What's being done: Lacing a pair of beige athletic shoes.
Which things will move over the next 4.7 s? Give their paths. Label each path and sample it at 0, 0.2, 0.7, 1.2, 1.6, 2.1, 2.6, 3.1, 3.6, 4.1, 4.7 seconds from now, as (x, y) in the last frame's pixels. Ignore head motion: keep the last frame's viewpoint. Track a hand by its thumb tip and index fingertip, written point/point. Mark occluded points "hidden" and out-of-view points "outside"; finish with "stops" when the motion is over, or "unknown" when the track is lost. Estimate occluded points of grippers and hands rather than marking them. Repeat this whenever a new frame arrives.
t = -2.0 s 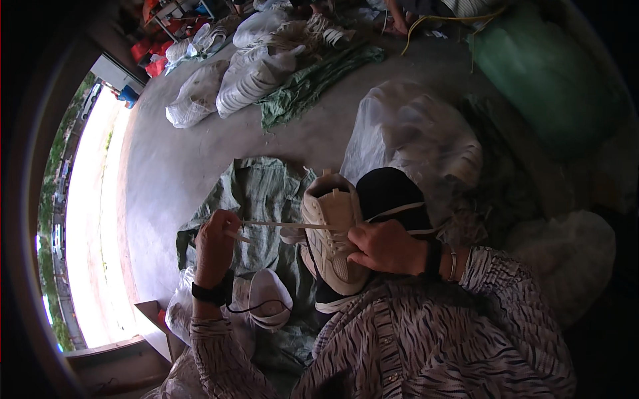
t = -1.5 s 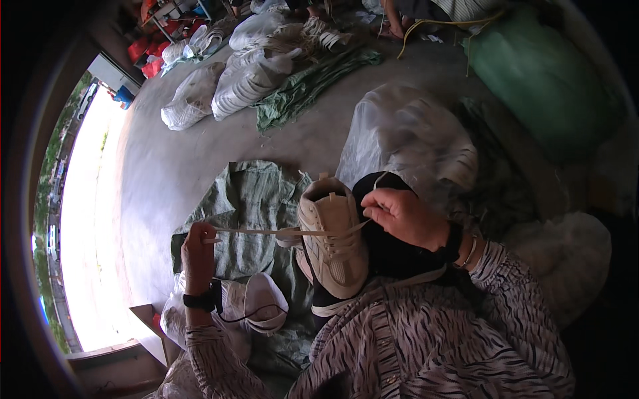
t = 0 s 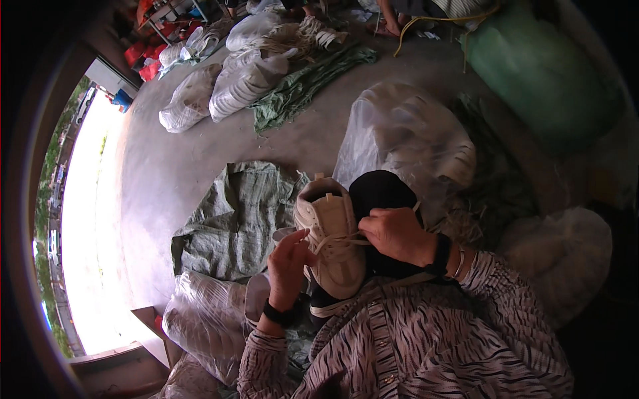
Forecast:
beige flat shoelace: (332, 240) (330, 241) (335, 241) (336, 242) (328, 246) (328, 248) (327, 249) (334, 240) (335, 240) (336, 239) (361, 237)
left hand: (302, 242)/(309, 242) (309, 247)/(313, 249) (322, 237)/(314, 238) (317, 239)/(313, 243) (317, 239)/(316, 218) (340, 219)/(346, 207) (325, 215)/(329, 212) (317, 226)/(324, 221) (315, 228)/(315, 222) (319, 231)/(323, 219) (336, 226)/(334, 219)
right hand: (366, 232)/(368, 230) (368, 229)/(369, 227) (367, 226)/(372, 224) (363, 227)/(369, 227) (360, 232)/(364, 228) (353, 223)/(334, 218) (352, 220)/(345, 210) (351, 201)/(344, 201) (325, 196)/(323, 203) (360, 192)/(352, 194) (353, 186)/(353, 185)

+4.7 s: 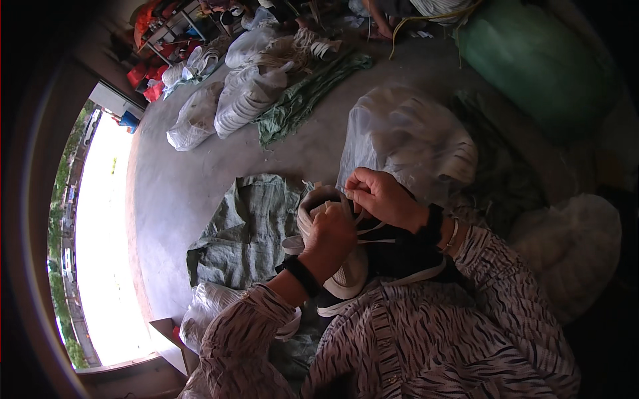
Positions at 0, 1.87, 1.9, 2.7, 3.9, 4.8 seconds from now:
beige flat shoelace: (362, 239) (331, 253) (332, 253) (331, 243) (337, 236) (330, 240)
left hand: (340, 230)/(337, 223) (321, 230)/(320, 230) (320, 231)/(320, 230) (321, 251)/(322, 261) (330, 244)/(320, 236) (310, 243)/(305, 244)
right hand: (350, 191)/(351, 190) (346, 226)/(353, 225) (347, 226)/(354, 225) (351, 248)/(362, 238) (361, 227)/(352, 212) (355, 248)/(354, 240)

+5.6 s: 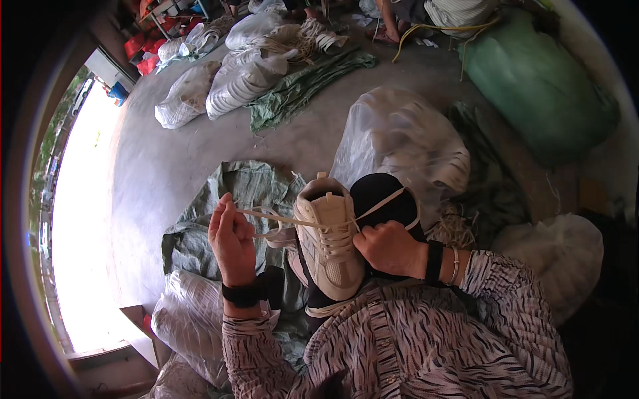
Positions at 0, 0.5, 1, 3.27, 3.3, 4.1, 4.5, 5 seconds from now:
left hand: (227, 204)/(231, 194) (245, 223)/(248, 217) (237, 234)/(240, 227) (292, 232)/(288, 215) (291, 231)/(288, 215) (307, 239)/(308, 239) (308, 234)/(305, 239) (316, 223)/(319, 210)
right hand: (368, 244)/(368, 240) (353, 235)/(356, 224) (426, 234)/(430, 238) (360, 223)/(362, 220) (360, 222)/(362, 220) (358, 226)/(357, 220) (358, 225)/(358, 221) (353, 227)/(354, 222)

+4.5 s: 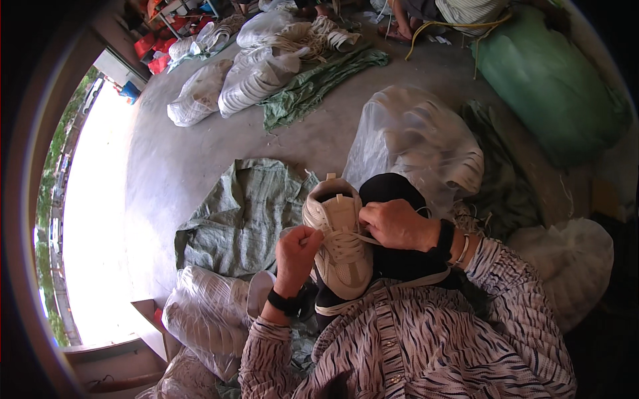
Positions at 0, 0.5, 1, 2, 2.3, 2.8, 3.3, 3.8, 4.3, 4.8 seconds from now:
beige flat shoelace: (340, 237) (340, 243) (344, 243) (386, 202) (350, 228) (336, 248) (345, 229) (343, 231) (348, 224) (353, 219)
left hand: (319, 235)/(315, 239) (326, 224)/(329, 211) (318, 237)/(324, 231) (355, 238)/(353, 238) (315, 229)/(317, 219) (314, 236)/(311, 228) (323, 229)/(329, 223) (328, 228)/(322, 223) (326, 204)/(329, 200) (224, 180)/(234, 186)
right hand: (369, 226)/(368, 222) (363, 229)/(364, 223) (356, 229)/(359, 225) (503, 62)/(464, 46) (488, 93)/(472, 94) (324, 230)/(322, 228) (353, 177)/(353, 180) (353, 170)/(352, 174) (556, 60)/(564, 64) (551, 82)/(548, 75)

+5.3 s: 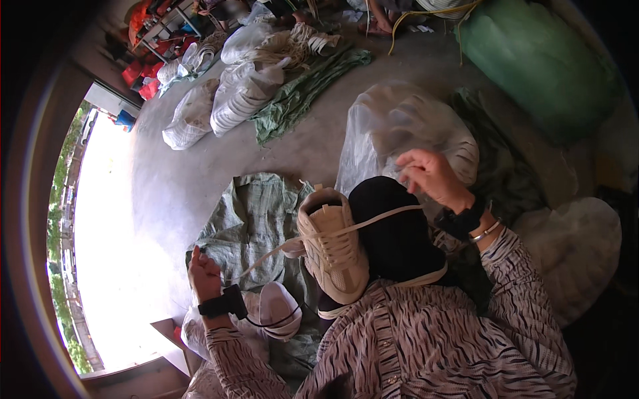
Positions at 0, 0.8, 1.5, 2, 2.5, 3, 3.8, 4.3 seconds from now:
beige flat shoelace: (332, 236) (331, 251) (332, 243) (330, 243) (336, 249) (336, 241) (330, 237) (333, 231)
left hand: (195, 252)/(198, 244) (290, 248)/(297, 244) (309, 246)/(312, 248) (308, 228)/(307, 216) (311, 247)/(312, 235) (310, 205)/(316, 216) (287, 200)/(301, 206) (238, 232)/(250, 225)
right hand: (407, 170)/(400, 167) (350, 234)/(350, 228) (358, 227)/(351, 223) (351, 227)/(345, 223) (340, 231)/(335, 222) (328, 188)/(329, 195) (335, 147)/(338, 152) (393, 158)/(396, 159)

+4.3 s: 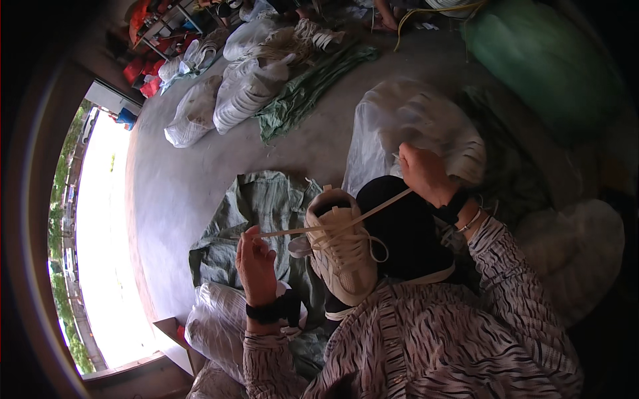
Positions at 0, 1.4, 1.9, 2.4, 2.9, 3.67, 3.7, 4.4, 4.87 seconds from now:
left hand: (244, 235)/(255, 228) (244, 235)/(256, 233) (185, 241)/(191, 229) (279, 231)/(291, 229) (299, 241)/(307, 240) (314, 237)/(320, 243) (315, 238)/(320, 243) (322, 233)/(320, 235) (317, 232)/(323, 242)
right hand: (399, 158)/(402, 159) (365, 219)/(365, 217) (358, 217)/(352, 215) (343, 213)/(342, 210) (373, 226)/(381, 232) (375, 244)/(381, 254) (375, 245)/(381, 255) (333, 229)/(324, 227) (382, 168)/(383, 169)

